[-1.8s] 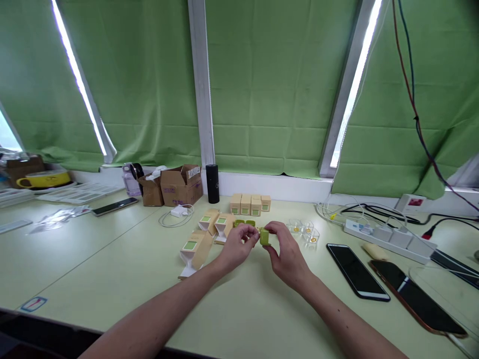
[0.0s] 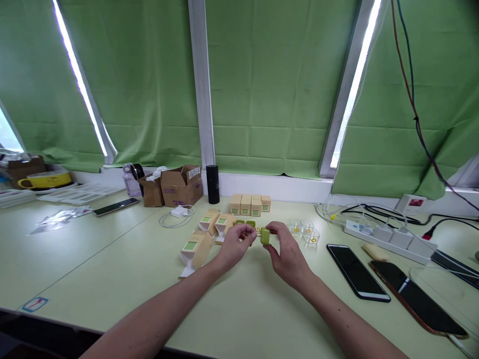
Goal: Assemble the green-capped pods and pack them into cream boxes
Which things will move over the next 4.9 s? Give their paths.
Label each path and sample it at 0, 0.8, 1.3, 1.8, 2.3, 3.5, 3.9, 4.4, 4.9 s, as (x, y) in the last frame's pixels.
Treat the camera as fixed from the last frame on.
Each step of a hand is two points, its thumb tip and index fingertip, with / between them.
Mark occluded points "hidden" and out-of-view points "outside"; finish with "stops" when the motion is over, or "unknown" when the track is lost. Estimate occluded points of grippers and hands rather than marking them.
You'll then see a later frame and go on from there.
green cap: (265, 236) (267, 234) (263, 234) (262, 234) (262, 234) (262, 233) (260, 227) (260, 236) (265, 232)
left hand: (259, 234)/(255, 238) (258, 241)/(260, 224) (260, 241)/(262, 226) (259, 240)/(262, 227) (258, 240)/(262, 227) (258, 239)/(261, 226) (256, 229)/(257, 226) (255, 226)/(255, 250) (253, 239)/(254, 219)

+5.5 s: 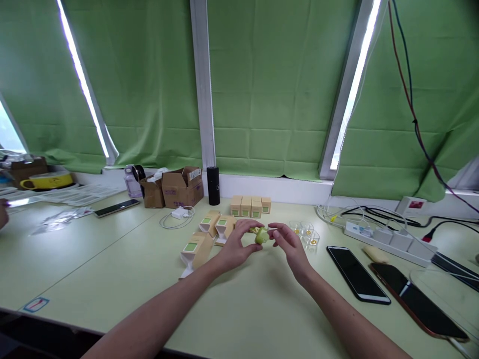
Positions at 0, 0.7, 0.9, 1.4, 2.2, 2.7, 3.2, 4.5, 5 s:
green cap: (262, 236) (249, 224) (251, 224) (250, 224) (254, 226) (257, 230) (261, 234) (261, 235) (260, 230)
white pod insert: hidden (280, 232) (280, 233) (282, 223) (278, 229) (271, 232) (268, 236) (268, 238) (264, 236)
left hand: (261, 246)/(263, 227) (248, 228)/(249, 217) (250, 229)/(251, 218) (250, 229)/(251, 218) (254, 230)/(257, 223) (258, 232)/(259, 223) (265, 241)/(260, 229) (265, 246)/(266, 225) (264, 237)/(264, 223)
right hand: (274, 232)/(270, 228) (287, 239)/(282, 233) (288, 238)/(284, 236) (288, 222)/(280, 227) (281, 232)/(279, 223) (271, 232)/(271, 227) (264, 236)/(266, 232) (267, 234)/(268, 235) (266, 244)/(266, 228)

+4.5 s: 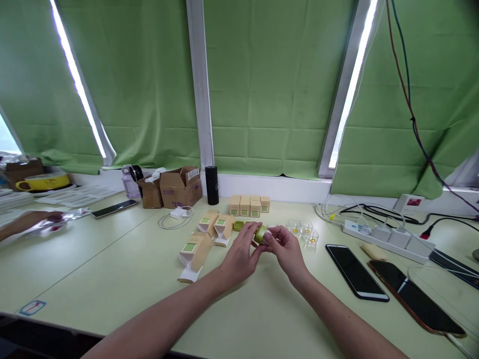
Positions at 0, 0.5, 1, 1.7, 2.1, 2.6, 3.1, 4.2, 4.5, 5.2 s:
green cap: (260, 234) (259, 230) (256, 235) (258, 234) (257, 236) (259, 235) (264, 230) (260, 236) (256, 229) (250, 224)
clear plastic pod base: (311, 239) (311, 239) (311, 239) (311, 239) (311, 239) (311, 239) (311, 239) (311, 239) (311, 239) (303, 231)
small gold ring: hidden hidden hidden hidden hidden hidden (258, 235) (256, 235) (250, 227) hidden
left hand: (264, 245)/(264, 225) (262, 237)/(262, 222) (263, 240)/(267, 228) (264, 238)/(265, 225) (268, 241)/(267, 230) (265, 239)/(263, 225) (252, 232)/(252, 220) (257, 243)/(262, 228) (260, 235)/(257, 226) (255, 226)/(253, 227)
right hand: (266, 233)/(267, 235) (265, 243)/(265, 228) (268, 244)/(259, 233) (267, 244)/(260, 234) (268, 245)/(257, 237) (268, 247)/(261, 232) (267, 232)/(272, 229) (272, 228)/(266, 240) (276, 233)/(272, 238) (297, 235)/(297, 234)

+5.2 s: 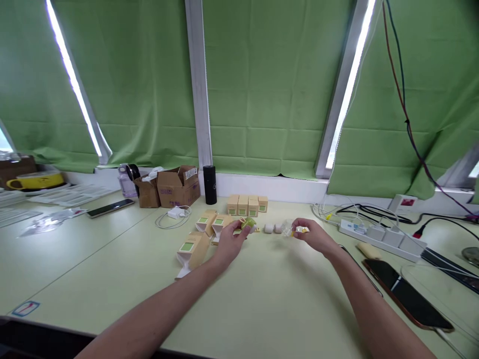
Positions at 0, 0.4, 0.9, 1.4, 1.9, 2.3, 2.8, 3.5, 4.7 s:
green cap: (248, 223) (247, 222) (247, 223) (246, 222) (247, 222) (251, 227) (254, 230) (256, 233) (260, 231)
clear plastic pod base: (299, 230) (283, 224) (275, 223) (274, 223) (258, 238) stops
small gold ring: hidden hidden hidden hidden hidden (250, 224) (249, 225) (250, 227) (260, 225)
left hand: (252, 225)/(251, 227) (249, 222)/(250, 226) (249, 221)/(250, 228) (248, 222)/(250, 229) (249, 223)/(250, 228) (254, 226)/(252, 234) (257, 230)/(257, 234) (260, 235)/(258, 236) (260, 238)/(257, 227)
right hand: (294, 234)/(294, 234) (283, 237)/(285, 232) (282, 228)/(283, 228) (279, 221)/(278, 221) (260, 244)/(262, 234) (257, 241)/(261, 237) (258, 240)/(261, 238) (258, 241)/(261, 238) (263, 234)/(265, 227)

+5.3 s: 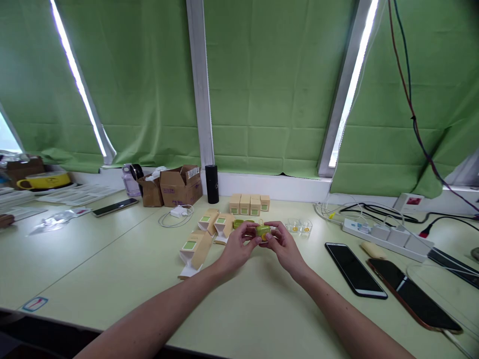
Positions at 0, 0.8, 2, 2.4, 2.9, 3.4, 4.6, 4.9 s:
green cap: (263, 231) (263, 231) (259, 246) stops
clear plastic pod base: (263, 238) (265, 238) (258, 255) stops
cream box with green label: (195, 249) (195, 249) (195, 249) (206, 243) (269, 220) (271, 223) (253, 220) (256, 224)
small gold ring: (262, 225) (259, 227) (258, 242) (258, 242) hidden hidden hidden hidden
left hand: (263, 238)/(259, 228) (266, 240)/(261, 225) (218, 234)/(214, 220) (197, 255)/(203, 234) (255, 237)/(265, 220) (256, 235)/(257, 209) (251, 225)/(239, 209) (253, 224)/(245, 217)
right hand: (266, 233)/(265, 227) (270, 234)/(272, 223) (277, 228)/(280, 228) (279, 226)/(279, 226) (263, 234)/(265, 229) (273, 235)/(279, 216) (271, 241)/(275, 220) (269, 241)/(266, 221)

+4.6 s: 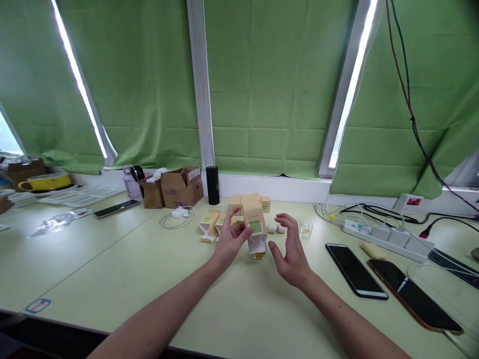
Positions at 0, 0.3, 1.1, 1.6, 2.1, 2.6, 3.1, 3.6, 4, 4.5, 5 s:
cream box with green label: (254, 221) (257, 226) (261, 230) (259, 231) (259, 231) (261, 231) (266, 228) (262, 228) stops
left hand: (252, 226)/(240, 211) (255, 226)/(247, 218) (258, 240)/(257, 225) (256, 237)/(255, 225) (257, 237)/(256, 227) (258, 238)/(258, 228) (266, 257)/(262, 220) (260, 240)/(258, 222) (256, 236)/(255, 224) stops
right hand: (273, 242)/(276, 222) (270, 242)/(267, 222) (271, 236)/(267, 222) (268, 239)/(266, 223) (267, 239)/(266, 224) (266, 238)/(266, 227) (270, 233)/(272, 223) (269, 236)/(267, 223) stops

